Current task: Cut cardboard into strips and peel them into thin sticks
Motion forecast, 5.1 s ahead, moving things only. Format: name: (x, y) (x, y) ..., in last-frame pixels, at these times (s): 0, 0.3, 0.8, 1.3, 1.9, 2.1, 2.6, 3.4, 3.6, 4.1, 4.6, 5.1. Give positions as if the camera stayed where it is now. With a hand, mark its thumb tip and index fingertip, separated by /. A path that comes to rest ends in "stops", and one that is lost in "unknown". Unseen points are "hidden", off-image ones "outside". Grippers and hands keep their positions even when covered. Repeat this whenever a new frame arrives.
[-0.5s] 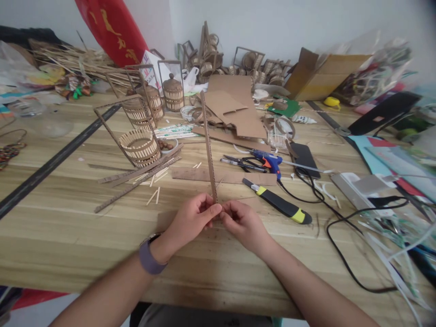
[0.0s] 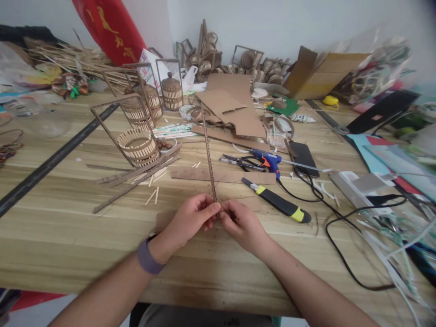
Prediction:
long narrow cardboard strip: (208, 154) (218, 160) (230, 160) (233, 163) (233, 159) (226, 159) (236, 168) (213, 173) (220, 175) (231, 168) (221, 181) (215, 181)
left hand: (223, 203)/(215, 211) (222, 207)/(218, 199) (221, 211)/(220, 213) (214, 212)/(219, 215) (214, 210)/(216, 217) (213, 212)/(214, 218) (214, 212)/(216, 218) (215, 209)/(215, 220) (217, 210)/(216, 222) (220, 211)/(216, 220) (217, 211)/(213, 223) (218, 210)/(213, 217)
right hand: (221, 214)/(221, 220) (225, 209)/(227, 215) (224, 210)/(226, 216) (224, 210)/(226, 217) (225, 208)/(226, 215) (223, 210)/(224, 216) (230, 206)/(230, 212) (225, 207)/(224, 210) (227, 208)/(224, 210) (227, 208)/(220, 210) (230, 206)/(227, 211) (226, 208)/(223, 211)

